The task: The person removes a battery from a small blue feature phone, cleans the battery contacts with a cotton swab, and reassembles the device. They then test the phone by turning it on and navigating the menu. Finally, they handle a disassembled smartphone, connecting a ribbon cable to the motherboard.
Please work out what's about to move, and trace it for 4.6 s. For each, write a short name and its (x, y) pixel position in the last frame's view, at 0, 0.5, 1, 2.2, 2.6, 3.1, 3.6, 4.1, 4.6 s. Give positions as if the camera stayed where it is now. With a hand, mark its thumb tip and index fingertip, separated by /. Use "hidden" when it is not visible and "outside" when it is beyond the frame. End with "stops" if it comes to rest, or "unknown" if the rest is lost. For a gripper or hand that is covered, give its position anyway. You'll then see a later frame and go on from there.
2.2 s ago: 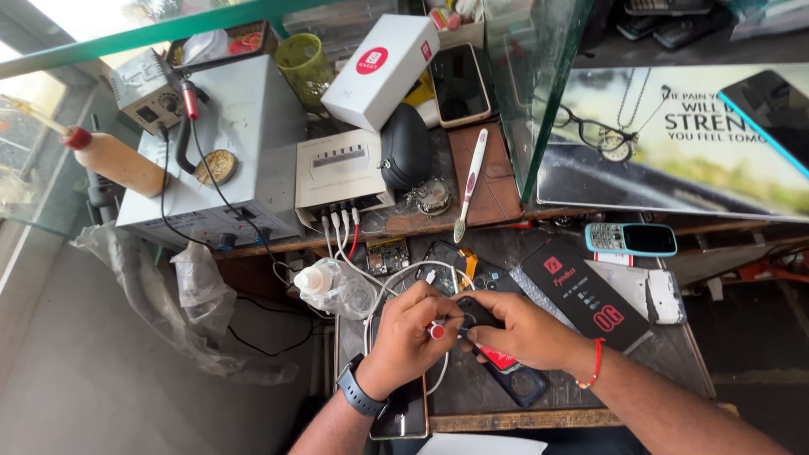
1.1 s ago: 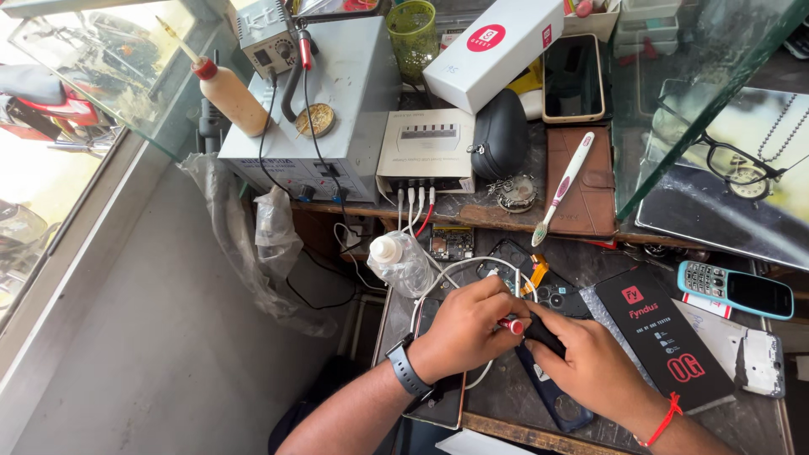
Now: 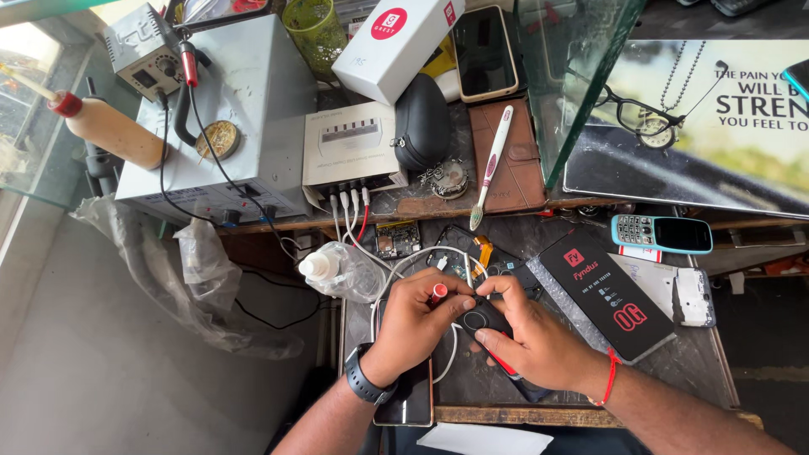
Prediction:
dark feature phone with exposed red battery: (493, 335) (489, 327) (484, 342) (498, 325) (499, 326) (492, 312) (492, 310) (492, 312) (487, 319)
left hand: (470, 301)/(468, 295) (472, 303)/(468, 297) (466, 307)/(464, 310) (454, 301)/(437, 305) (460, 304)/(441, 304) (474, 329)/(474, 301) (468, 319)/(480, 299) (467, 319)/(475, 292) (455, 314)/(473, 284)
right hand: (482, 335)/(482, 295) (481, 336)/(479, 289) (474, 337)/(470, 297) (486, 317)/(489, 283) (487, 317)/(488, 280) (488, 327)/(488, 276) (488, 323)/(476, 274) (480, 324)/(477, 276) (474, 323)/(480, 285)

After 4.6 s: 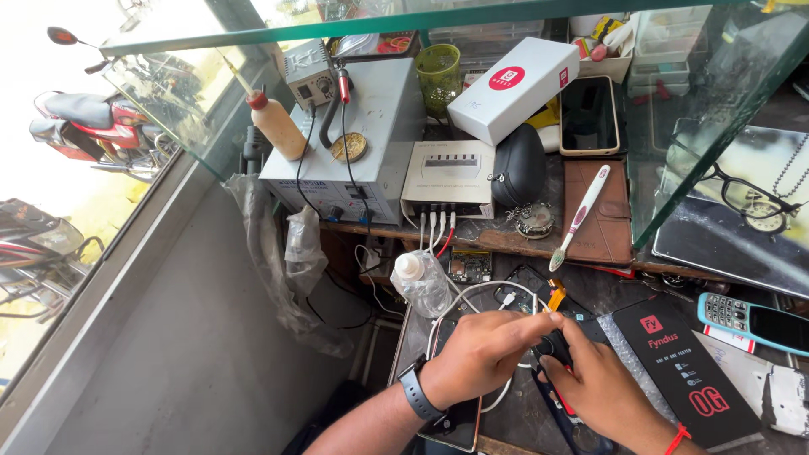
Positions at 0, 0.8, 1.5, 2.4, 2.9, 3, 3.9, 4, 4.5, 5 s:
dark feature phone with exposed red battery: (555, 360) (558, 363) (566, 373) (634, 305) (606, 316) (603, 317) (564, 356) stops
small red screwdriver: hidden hidden hidden (563, 383) (568, 394) (569, 392) (548, 350) (548, 351) (544, 355) (539, 356)
left hand: (533, 341)/(561, 313) (540, 351)/(558, 321) (546, 362)/(582, 333) (559, 388)/(560, 380) (558, 393)/(552, 389) (557, 392)/(551, 388) (552, 354)/(549, 343) (553, 356)/(550, 343) (547, 353)/(561, 341) (542, 351)/(560, 339)
right hand: (542, 360)/(551, 326) (543, 361)/(553, 319) (553, 367)/(547, 321) (628, 313)/(630, 273) (600, 329)/(604, 295) (601, 329)/(610, 302) (556, 366)/(553, 336) stops

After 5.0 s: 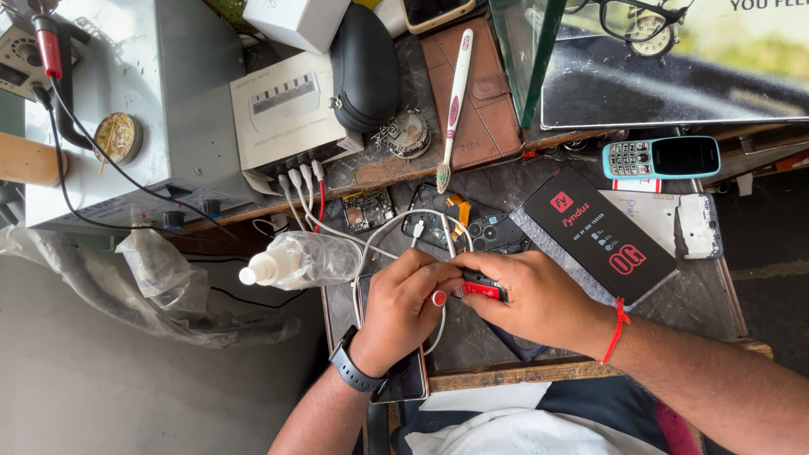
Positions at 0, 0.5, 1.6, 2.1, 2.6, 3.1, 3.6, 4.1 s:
dark feature phone with exposed red battery: (473, 284) (464, 279) (462, 264) (451, 263) (459, 270) (457, 270) (457, 263) (456, 260)
small red screwdriver: (440, 297) (400, 305) (438, 290) hidden hidden hidden hidden (442, 285)
left hand: (443, 288)/(456, 272) (430, 279)/(429, 272) (444, 286)/(423, 301) (447, 294)/(431, 285) (434, 308)/(441, 292) (429, 312)/(439, 301) (436, 310)/(449, 305) (455, 318)/(440, 306)
right hand: (465, 301)/(456, 262) (475, 292)/(461, 262) (470, 276)/(471, 254) (458, 278)/(460, 250) (453, 278)/(460, 259) (453, 281)/(457, 259) (457, 279)/(462, 255) (456, 280)/(466, 248)

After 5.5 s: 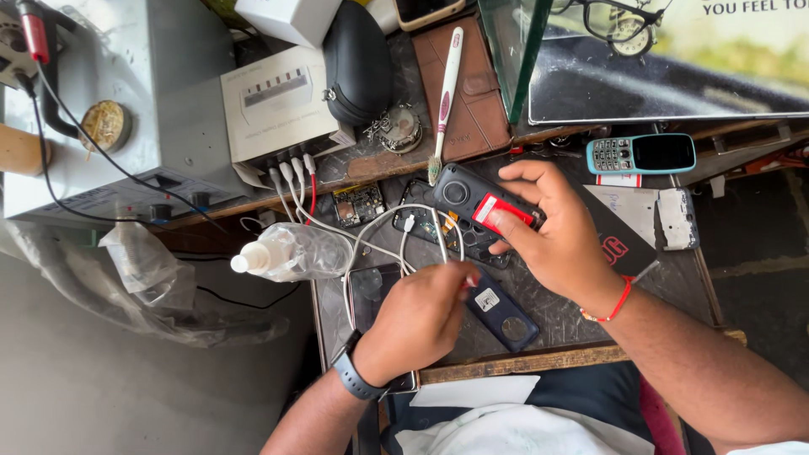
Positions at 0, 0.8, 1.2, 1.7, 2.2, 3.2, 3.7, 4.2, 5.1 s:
dark feature phone with exposed red battery: (487, 205) (488, 203) (470, 232) (461, 245) (463, 246) (471, 245) (474, 242) (472, 242) (469, 233)
small red screwdriver: (468, 282) (487, 304) (425, 274) (419, 271) (413, 269) (360, 254) (387, 271) (411, 277) hidden
left hand: (453, 303)/(469, 277) (479, 311)/(474, 303) (437, 271)/(439, 259) (431, 268)/(433, 260) (437, 268)/(436, 262) (383, 244)/(401, 254) (405, 275)/(358, 257) (425, 270)/(393, 275) (435, 312)/(428, 285)
right hand: (494, 215)/(504, 172) (495, 214)/(479, 188) (475, 241)/(461, 210) (464, 259)/(456, 230) (465, 261)/(457, 229) (470, 257)/(451, 217) (473, 269)/(450, 202) (468, 262)/(450, 198) (458, 250)/(449, 192)

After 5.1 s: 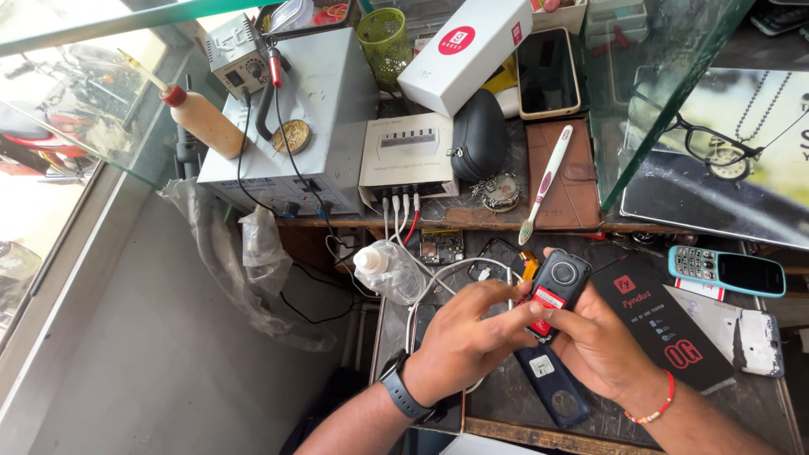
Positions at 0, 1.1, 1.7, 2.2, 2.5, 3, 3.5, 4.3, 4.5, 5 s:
dark feature phone with exposed red battery: (552, 296) (552, 298) (551, 301) (548, 301) (547, 302) (548, 301) (550, 298) (573, 295) (564, 292) (553, 339)
left hand: (521, 344)/(532, 310) (525, 346)/(522, 316) (521, 324)/(522, 294) (515, 329)/(514, 297) (517, 324)/(518, 292) (521, 337)/(516, 296) (513, 332)/(505, 299) (506, 321)/(500, 299) (523, 327)/(513, 287) (508, 319)/(513, 307)
right hand: (542, 306)/(540, 258) (542, 312)/(540, 259) (539, 319)/(537, 260) (539, 320)/(536, 258) (538, 321)/(535, 259) (540, 320)/(539, 258) (543, 319)/(540, 258) (573, 311)/(573, 256) (582, 312)/(566, 255) (555, 344)/(539, 321)

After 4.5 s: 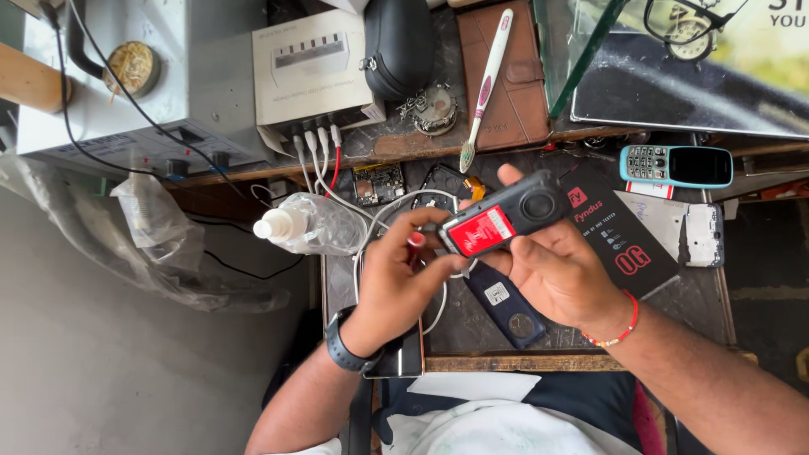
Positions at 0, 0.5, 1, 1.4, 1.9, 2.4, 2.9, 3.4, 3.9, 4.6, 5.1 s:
dark feature phone with exposed red battery: (503, 217) (496, 269) (524, 214) (514, 225) (509, 233) (524, 237) (506, 243) (485, 266) (479, 270) (484, 263) (489, 260)
small red screwdriver: (415, 245) (411, 252) (492, 309) (490, 308) (488, 307) (485, 306) (415, 292) (410, 289) (407, 284) (365, 260) (395, 252)
left hand: (463, 262)/(448, 219) (445, 257)/(450, 242) (485, 312)/(492, 303) (490, 311)/(488, 310) (497, 314)/(494, 305) (483, 314)/(484, 299) (448, 270)/(439, 262) (445, 263)/(434, 253) (440, 259)/(428, 254) (394, 237)/(414, 237) (408, 257)/(362, 238)
right hand: (524, 241)/(503, 173) (499, 275)/(481, 251) (523, 223)/(515, 162) (511, 234)/(499, 176) (511, 245)/(496, 185) (533, 245)/(504, 213) (510, 255)/(481, 233) (494, 277)/(464, 259) (482, 290)/(456, 271) (488, 280)/(456, 230) (485, 279)/(458, 220)

